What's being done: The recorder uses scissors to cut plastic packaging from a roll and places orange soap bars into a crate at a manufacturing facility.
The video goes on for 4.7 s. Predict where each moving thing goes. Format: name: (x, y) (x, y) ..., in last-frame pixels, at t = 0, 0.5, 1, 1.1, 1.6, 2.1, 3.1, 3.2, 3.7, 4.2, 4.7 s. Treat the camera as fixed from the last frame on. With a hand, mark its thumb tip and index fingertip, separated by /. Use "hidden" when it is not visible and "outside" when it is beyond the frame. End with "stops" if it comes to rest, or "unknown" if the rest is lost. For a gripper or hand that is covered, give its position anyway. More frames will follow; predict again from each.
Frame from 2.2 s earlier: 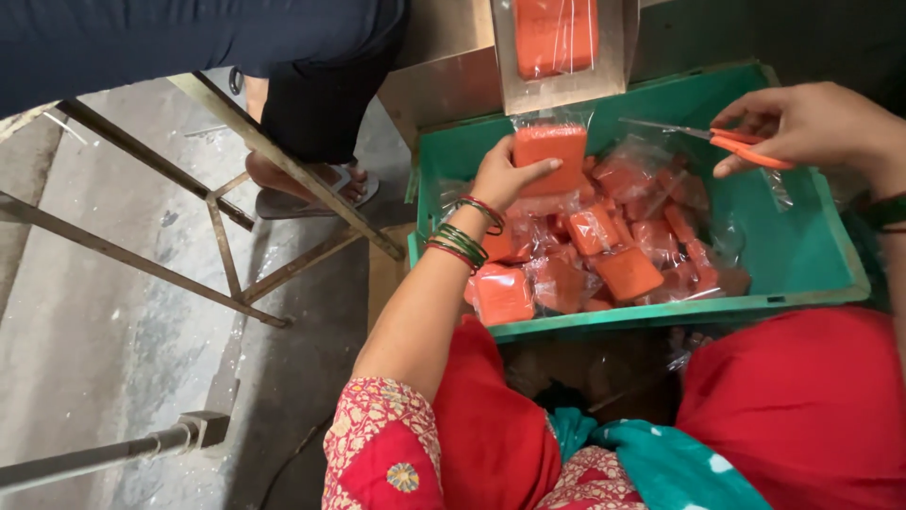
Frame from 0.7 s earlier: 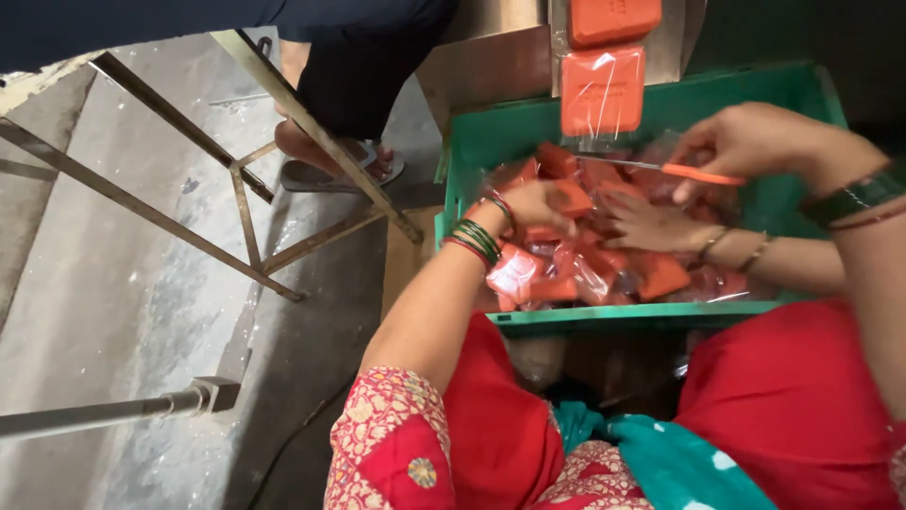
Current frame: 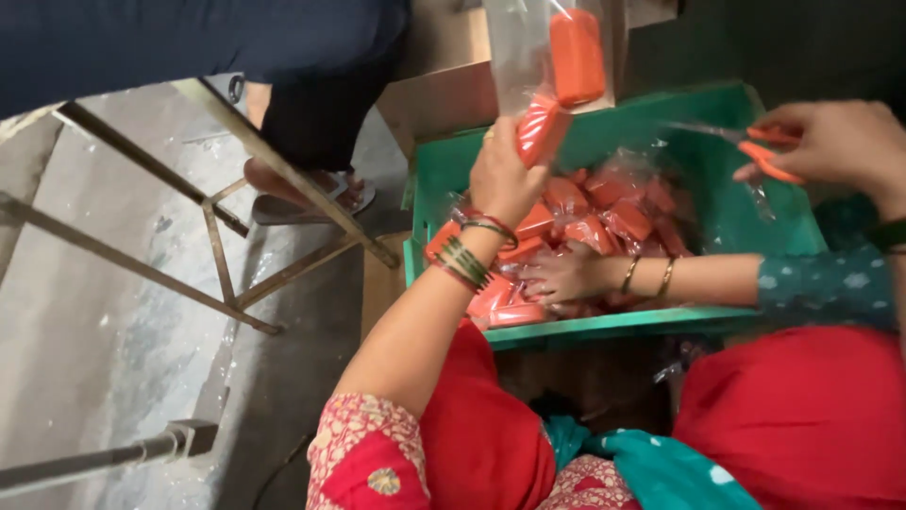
orange-handled scissors: (745, 140) (739, 130) (668, 155) (661, 155) (619, 165) (626, 172) (713, 153) (711, 154) (721, 142) (730, 108) (838, 52)
wrapped orange soap bar: (541, 130) (536, 228) (536, 228) (536, 228) hidden hidden hidden hidden hidden hidden hidden
wrapped orange soap bar: (576, 57) (541, 167) (553, 195) (553, 197) (552, 219) (540, 213) (541, 215) (541, 215) hidden hidden hidden
clear plastic packaging strip: (545, 57) (559, 70) (565, 80) (568, 84) (558, 108) (566, 106) (559, 126) (561, 131) (554, 141) (553, 155) (556, 179)
left hand: (546, 156)/(520, 119) (540, 159)/(535, 155) (551, 198)/(548, 175) (551, 203)/(549, 179) (548, 224)/(555, 200) (542, 225)/(529, 201) (570, 166)/(572, 158) (567, 174)/(569, 166) (560, 197)/(560, 189) (556, 219)/(553, 210) (557, 256)/(549, 241)
right hand: (751, 161)/(774, 129) (728, 166)/(748, 115) (676, 190)/(672, 151) (672, 192)/(665, 150) (635, 191)/(623, 171) (644, 199)/(630, 175) (715, 195)/(725, 146) (715, 198)/(725, 148) (723, 189)/(741, 134) (723, 155)/(753, 95) (784, 90)/outside

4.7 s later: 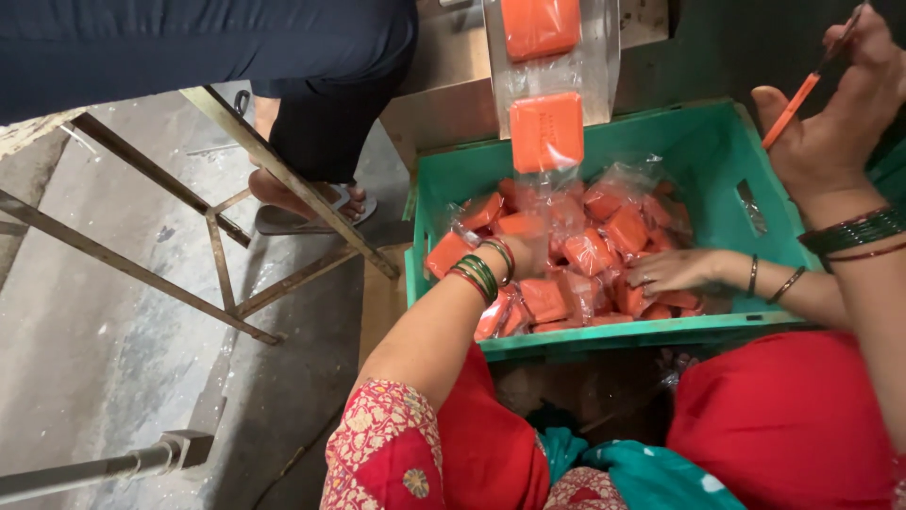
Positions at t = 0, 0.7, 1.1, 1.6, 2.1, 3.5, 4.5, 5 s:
orange-handled scissors: (813, 79) (777, 84) (774, 69) (772, 77) (765, 78) (741, 88) (740, 80) (746, 201)
wrapped orange soap bar: (546, 133) (546, 133) (548, 161) (548, 178) (545, 184) hidden hidden hidden
left hand: (552, 270)/(543, 256) (518, 212)/(484, 167) (540, 176)/(517, 149) (546, 194)/(501, 153) (544, 216)/(499, 152) (507, 274)/(498, 242) (549, 181)/(553, 206) (545, 177)/(541, 175)
right hand: (764, 113)/(858, 32) (747, 117)/(801, 55) (738, 110)/(790, 57) (739, 118)/(791, 58) (728, 116)/(781, 66) (716, 125)/(756, 87) (722, 129)/(757, 88) (691, 253)/(714, 198)

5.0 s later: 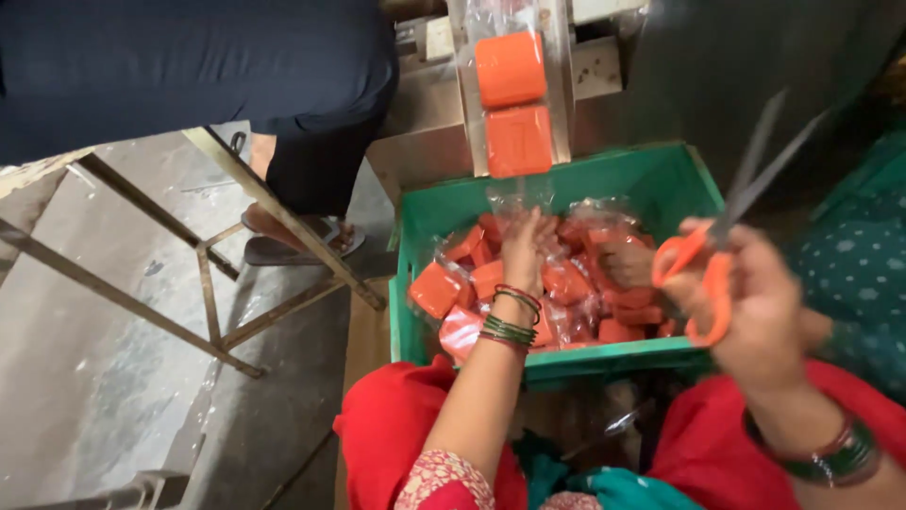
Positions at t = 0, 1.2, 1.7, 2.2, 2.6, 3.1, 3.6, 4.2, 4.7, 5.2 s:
orange-handled scissors: (716, 237) (562, 404) (540, 392) (543, 379) (569, 387) (589, 387) (594, 394) (599, 389) (611, 406) (616, 414)
unwrapped orange soap bar: hidden (564, 218) (544, 185) (515, 168) (509, 180) (504, 194) (497, 202) (500, 212) (503, 220) (503, 222)
left hand: (539, 212)/(535, 210) (546, 222)/(553, 214) (501, 194)/(538, 164) (492, 176)/(519, 151) (489, 192)/(531, 160) (487, 195)/(518, 160) (492, 199)/(514, 167) (491, 211)/(515, 180) (493, 217)/(518, 186) (490, 225)/(513, 191)
right hand: (671, 282)/(690, 234) (569, 392)/(578, 400) (552, 419)/(537, 397) (546, 403)/(534, 390) (565, 388)/(563, 387) (580, 420)/(564, 392) (592, 424)/(579, 394) (591, 412)/(580, 384) (609, 424)/(588, 394) (612, 437)/(596, 400)

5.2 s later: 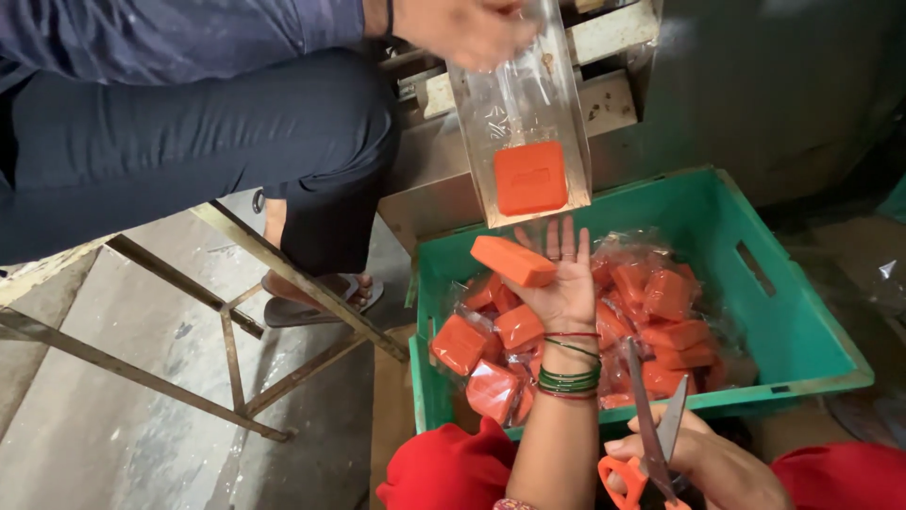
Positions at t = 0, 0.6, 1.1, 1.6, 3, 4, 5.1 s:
orange-handled scissors: (655, 465) (662, 471) (657, 467) (606, 494) (685, 435) (753, 467) (739, 509)
unwrapped orange soap bar: (512, 261) (508, 264) (524, 227) (595, 243) hidden outside (600, 505)
unwrapped orange soap bar: (529, 178) (529, 178) (553, 200) (703, 231) hidden outside outside
left hand: (499, 266)/(518, 226) (499, 268)/(518, 232) (524, 234)/(521, 220) (603, 251)/(596, 239) unknown
right hand: (655, 492)/(632, 450) (658, 500)/(642, 463) (659, 499)/(636, 457) outside/(582, 477) (684, 455)/(712, 401) (770, 458)/(746, 457) (696, 501)/(740, 472)

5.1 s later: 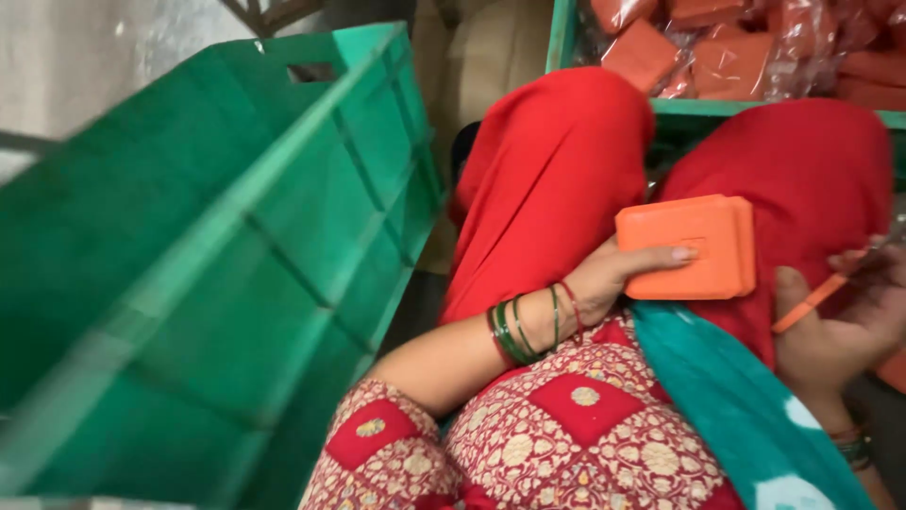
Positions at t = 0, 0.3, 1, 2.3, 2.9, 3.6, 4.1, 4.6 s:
orange-handled scissors: (835, 283) (842, 279) (837, 276) (847, 129) (774, 274) (883, 270) hidden hidden
empty green plastic crate: (212, 269) (212, 269) (212, 269) (212, 269) (212, 269) (250, 278) (303, 241) (489, 240)
unwrapped orange soap bar: (677, 249) (667, 247) (647, 247) (601, 225) (675, 295) (774, 271) outside hidden
unwrapped orange soap bar: (739, 241) (726, 240) (709, 238) (656, 163) (690, 247) (759, 296) (902, 267) hidden
left hand: (682, 255)/(700, 234) (671, 250)/(688, 230) (653, 246)/(670, 225) (587, 240)/(578, 171) (671, 290)/(654, 225) (359, 300)/(321, 287) (181, 249)/(162, 263) (378, 179)/(353, 157)
right hand: (784, 269)/(864, 252) (777, 277)/(865, 261) (783, 273)/(869, 257) (794, 114)/(788, 112) (703, 333)/(709, 236) (797, 299)/(803, 237) (851, 339)/(905, 274) unknown

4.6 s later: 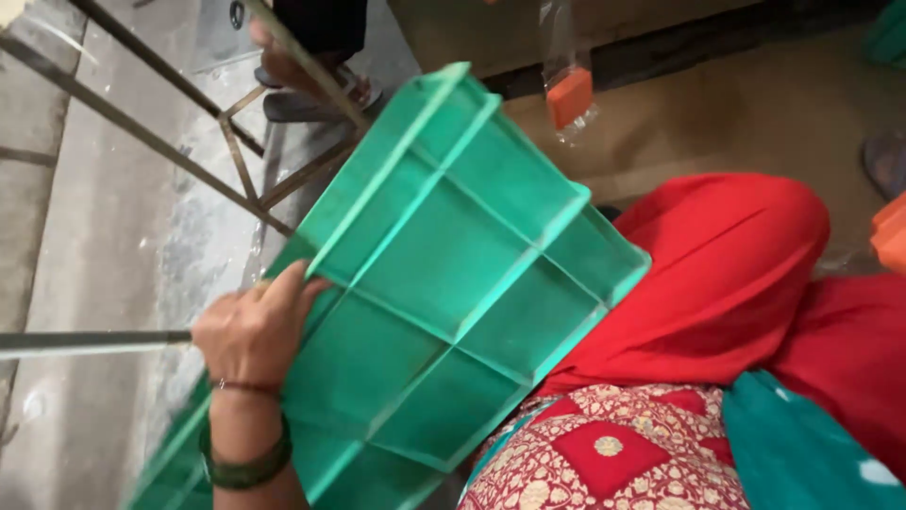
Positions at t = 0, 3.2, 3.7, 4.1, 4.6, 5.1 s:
empty green plastic crate: (403, 305) (627, 119) (657, 94) (623, 88) (606, 69) (594, 78)
unwrapped orange soap bar: hidden hidden hidden hidden outside (891, 80)
left hand: (312, 278)/(288, 266) (671, 172)/(661, 151) (649, 162)/(657, 154) (624, 159)/(630, 155) (594, 148)/(593, 135) (525, 169)/(518, 167)

